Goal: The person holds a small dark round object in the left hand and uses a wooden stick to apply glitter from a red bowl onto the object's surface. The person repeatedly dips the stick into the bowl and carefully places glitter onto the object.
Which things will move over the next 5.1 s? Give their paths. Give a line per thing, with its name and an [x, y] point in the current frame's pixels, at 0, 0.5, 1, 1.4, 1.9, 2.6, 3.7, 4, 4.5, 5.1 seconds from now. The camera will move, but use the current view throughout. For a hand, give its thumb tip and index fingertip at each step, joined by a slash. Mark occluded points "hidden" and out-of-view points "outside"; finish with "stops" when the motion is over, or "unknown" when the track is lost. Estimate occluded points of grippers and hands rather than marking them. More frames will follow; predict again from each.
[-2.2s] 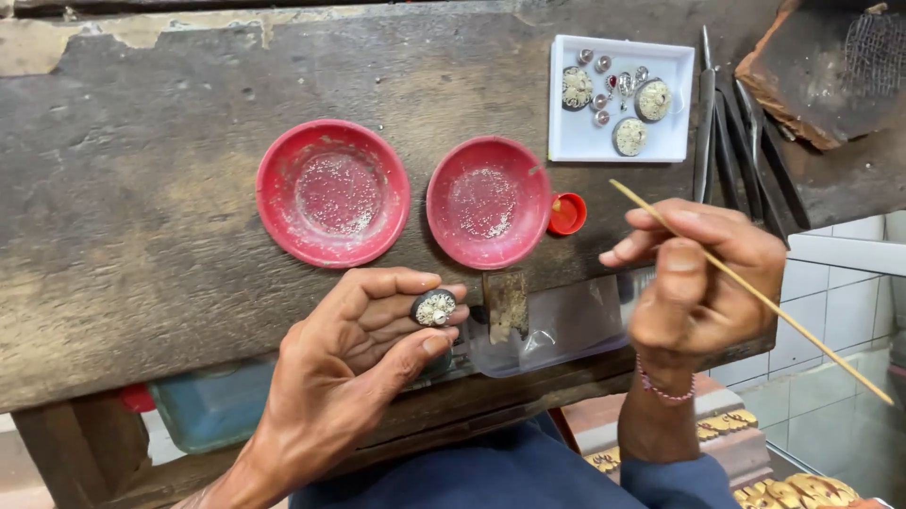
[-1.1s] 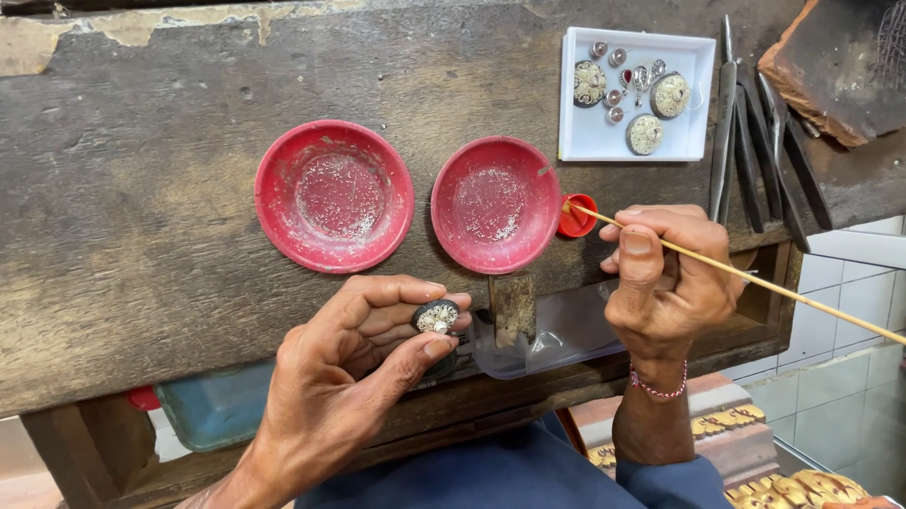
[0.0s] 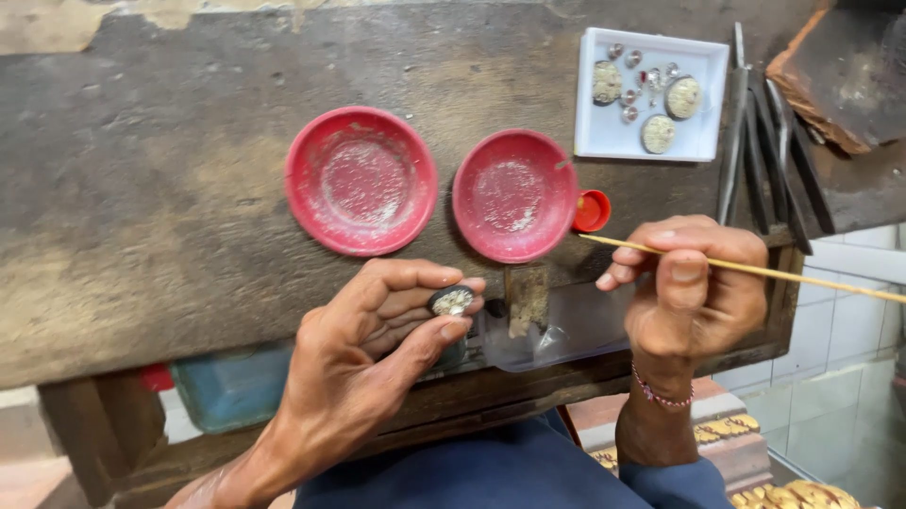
small dark oval ornament with silver decoration: [452, 301] [435, 312] [435, 318] [435, 319] [436, 318] stops
long thin wooden stick: [752, 269] [628, 323] [621, 323] [619, 320] [618, 315] [624, 321] [620, 322] [622, 325] [634, 331] [633, 330]
left hand: [459, 332]/[452, 283] [444, 334]/[440, 291] [441, 340]/[443, 299] [442, 340]/[442, 302] [442, 339]/[442, 300] [448, 344]/[448, 301] stops
right hand: [686, 250]/[671, 239] [566, 313]/[561, 294] [549, 314]/[545, 294] [540, 312]/[539, 296] [548, 309]/[544, 293] [553, 309]/[546, 292] [540, 307]/[539, 292] [542, 308]/[538, 292] [556, 319]/[549, 302] [551, 311]/[548, 299]

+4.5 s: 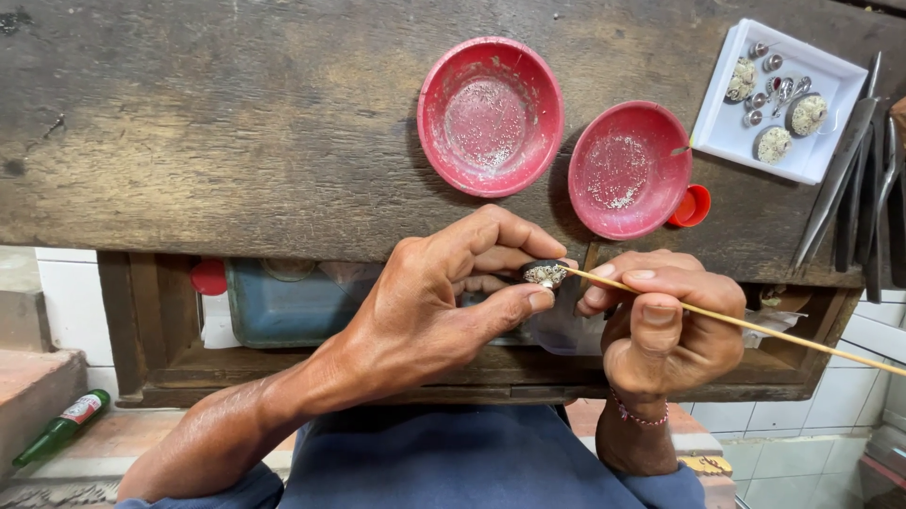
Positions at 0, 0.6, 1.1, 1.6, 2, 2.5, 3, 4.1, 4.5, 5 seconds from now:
small dark oval ornament with silver decoration: [545, 273] [544, 272] [542, 271] [543, 270] [542, 270] [545, 270] [535, 269] [541, 241] stops
long thin wooden stick: [742, 324] [737, 324] [731, 325] [729, 329] [729, 329] [737, 332] [733, 295] [779, 254] stops
left hand: [547, 297]/[556, 257] [547, 296]/[556, 255] [546, 295]/[555, 255] [549, 294]/[555, 253] [547, 294]/[556, 253] [548, 294]/[557, 254] [534, 292]/[549, 251] [543, 262]/[556, 225] [537, 255]/[550, 218] [537, 257]/[549, 215]
right hand: [660, 296]/[643, 282] [650, 290]/[641, 279] [648, 291]/[640, 277] [645, 298]/[646, 280] [646, 296]/[645, 281] [656, 301]/[652, 285] [688, 262]/[686, 240] [735, 221]/[733, 227] [721, 224]/[720, 226] [727, 220]/[723, 226]

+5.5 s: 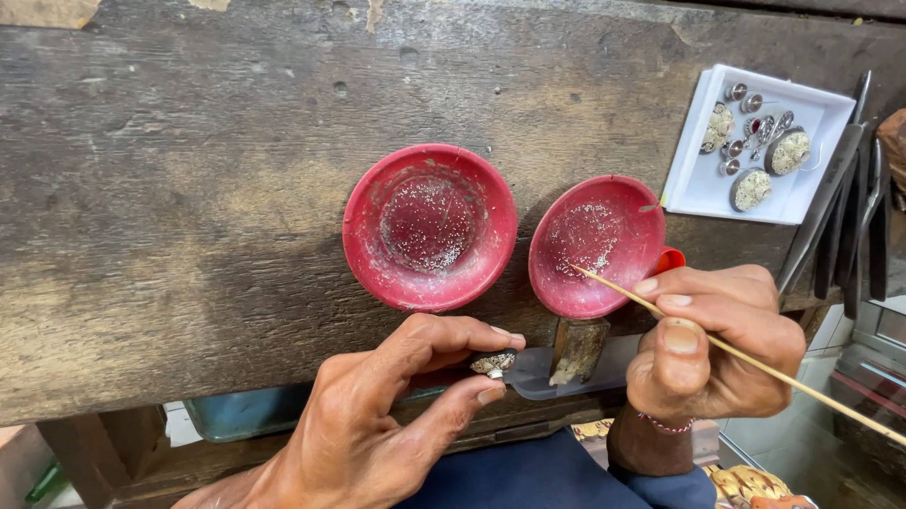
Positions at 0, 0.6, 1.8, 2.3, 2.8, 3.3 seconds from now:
small dark oval ornament with silver decoration: [493, 362] [495, 363] [484, 375] stops
long thin wooden stick: [743, 356] [749, 373] [697, 426] [693, 426] [688, 429] [685, 428]
left hand: [493, 386]/[501, 339] [497, 393]/[502, 339] [491, 404]/[491, 358] stops
right hand: [685, 320]/[680, 305] [690, 336]/[691, 324] [635, 398]/[618, 374] [633, 398]/[617, 371] [636, 408]/[622, 379] [629, 404]/[619, 379]

